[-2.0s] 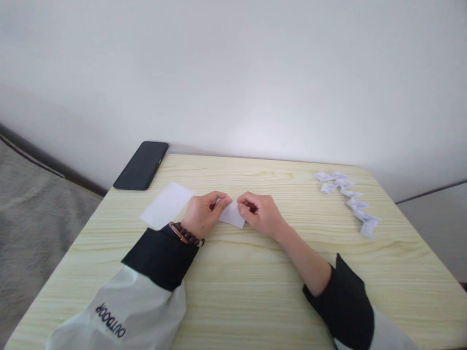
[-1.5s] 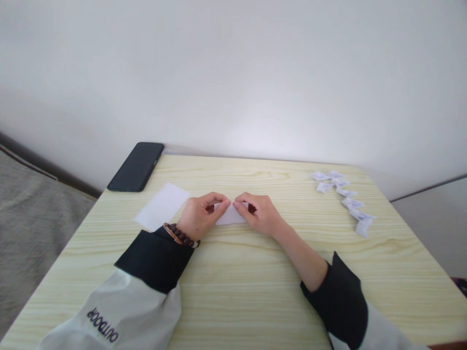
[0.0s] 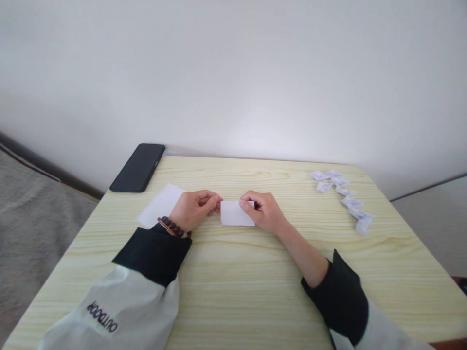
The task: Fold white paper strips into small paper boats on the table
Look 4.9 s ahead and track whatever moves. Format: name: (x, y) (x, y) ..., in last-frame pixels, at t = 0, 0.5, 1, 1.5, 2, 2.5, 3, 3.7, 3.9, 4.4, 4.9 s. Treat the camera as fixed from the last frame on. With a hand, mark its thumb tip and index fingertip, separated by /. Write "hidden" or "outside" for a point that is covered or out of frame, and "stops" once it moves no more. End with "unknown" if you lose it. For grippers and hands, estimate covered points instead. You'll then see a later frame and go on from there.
small folded white paper: (236, 213) (229, 215) (228, 211) (230, 211) (226, 217) (231, 215) stops
left hand: (221, 196)/(221, 202) (226, 202)/(226, 208) (224, 198)/(223, 203) (218, 199)/(223, 201) (229, 206)/(228, 209) (221, 202)/(225, 204) (227, 204)/(229, 201) (227, 206)/(231, 199) stops
right hand: (242, 203)/(242, 209) (239, 207)/(237, 214) (246, 202)/(238, 209) (240, 202)/(243, 210) (234, 209)/(232, 212) (242, 205)/(241, 211) (237, 200)/(240, 202) (237, 204)/(238, 203) (239, 202)/(240, 203) (245, 210)/(233, 206) (243, 211)/(234, 209)

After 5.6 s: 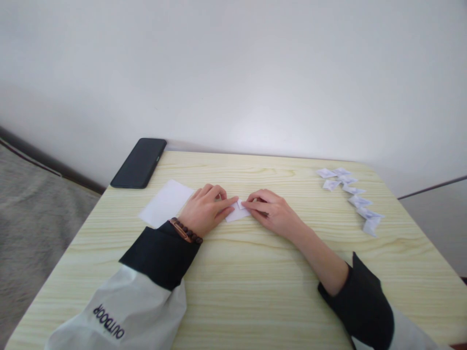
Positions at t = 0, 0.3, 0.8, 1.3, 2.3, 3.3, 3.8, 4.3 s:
small folded white paper: (236, 211) (236, 211) (238, 210) (237, 213) (238, 223) (240, 217) (242, 222) (241, 217)
left hand: (232, 208)/(238, 200) (232, 207)/(238, 200) (234, 205)/(237, 200) (236, 205)/(232, 201) (242, 211)/(242, 217) (239, 202)/(236, 211) (242, 207)/(241, 216) (238, 202)/(236, 210)
right hand: (250, 209)/(241, 208) (249, 209)/(241, 209) (254, 211)/(247, 212) (248, 207)/(244, 206) (248, 215)/(246, 218) (259, 215)/(261, 223) (251, 216)/(253, 224) (257, 210)/(253, 221)

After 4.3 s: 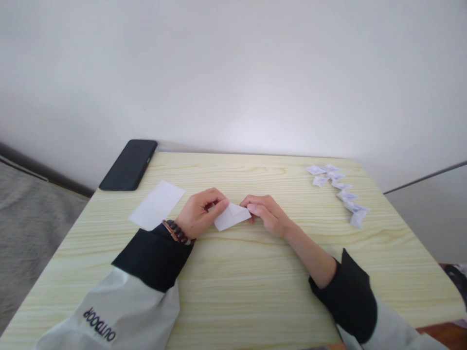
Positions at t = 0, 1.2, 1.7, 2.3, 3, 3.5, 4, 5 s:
small folded white paper: (231, 216) (240, 214) (233, 200) (235, 195) (238, 191) (239, 186) (237, 185) (235, 188)
left hand: (228, 201)/(226, 209) (233, 208)/(232, 213) (228, 198)/(222, 195) (221, 200)/(228, 193) (224, 204)/(233, 197) (225, 204)/(237, 195) (226, 205)/(237, 196) (227, 210)/(239, 199)
right hand: (247, 209)/(243, 219) (241, 201)/(245, 191) (249, 201)/(239, 197) (245, 201)/(237, 197) (242, 198)/(237, 198) (242, 196)/(240, 196) (245, 190)/(242, 194) (244, 191)/(245, 192)

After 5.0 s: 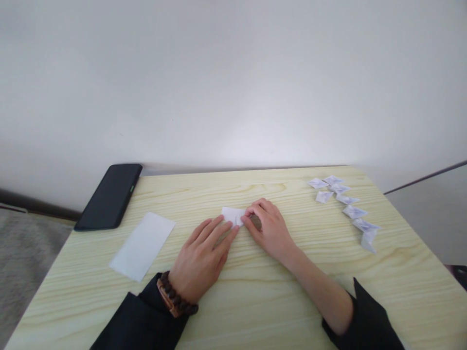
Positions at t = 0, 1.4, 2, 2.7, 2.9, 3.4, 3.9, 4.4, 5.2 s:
right hand: (244, 218)/(245, 219) (244, 217)/(244, 217) (253, 221)/(244, 212) (256, 219)/(241, 211) (256, 218)/(239, 211) (241, 228)/(241, 210) (253, 222)/(240, 210) (250, 222)/(240, 209) (248, 221)/(241, 210)

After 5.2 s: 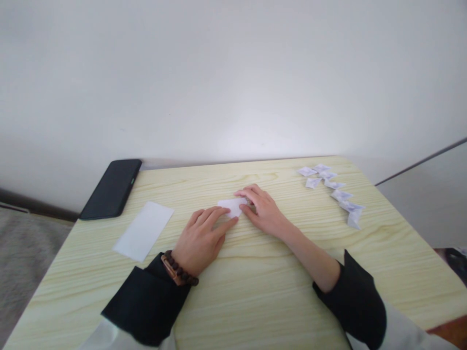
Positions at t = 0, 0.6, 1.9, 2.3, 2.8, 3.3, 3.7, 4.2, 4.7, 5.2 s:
small folded white paper: (232, 207) (232, 208) (230, 213) (230, 215) (229, 215) (230, 215) (231, 215) (230, 217) (231, 221) (228, 224)
left hand: (222, 230)/(238, 221) (224, 230)/(238, 222) (224, 220)/(221, 206) (224, 220)/(223, 206) (223, 223)/(227, 216) (224, 223)/(228, 218) (224, 221)/(225, 219) (225, 222)/(225, 212) (226, 224)/(224, 214) (228, 227)/(230, 226)
right hand: (242, 206)/(235, 196) (242, 204)/(234, 196) (234, 215)/(233, 203) (235, 216)/(234, 209) (236, 218)/(233, 218) (238, 218)/(238, 220) (235, 221)/(234, 212) (237, 220)/(236, 212) (238, 221)/(235, 204) (236, 226)/(237, 226)

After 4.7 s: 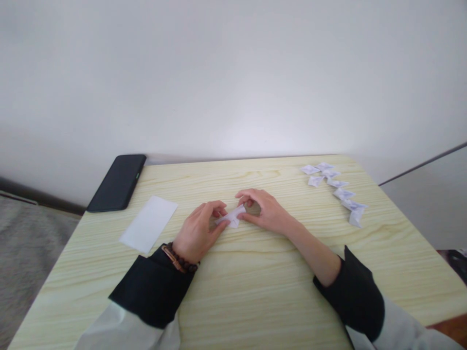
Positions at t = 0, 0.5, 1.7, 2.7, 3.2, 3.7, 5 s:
left hand: (227, 219)/(225, 210) (229, 222)/(231, 221) (229, 221)/(224, 231) (227, 216)/(220, 233) (230, 221)/(227, 237) (230, 217)/(229, 220) (221, 213)/(224, 209)
right hand: (238, 217)/(236, 200) (236, 221)/(237, 221) (238, 221)/(249, 227) (250, 222)/(249, 232) (242, 218)/(253, 230) (240, 219)/(259, 228) (239, 209)/(236, 208)

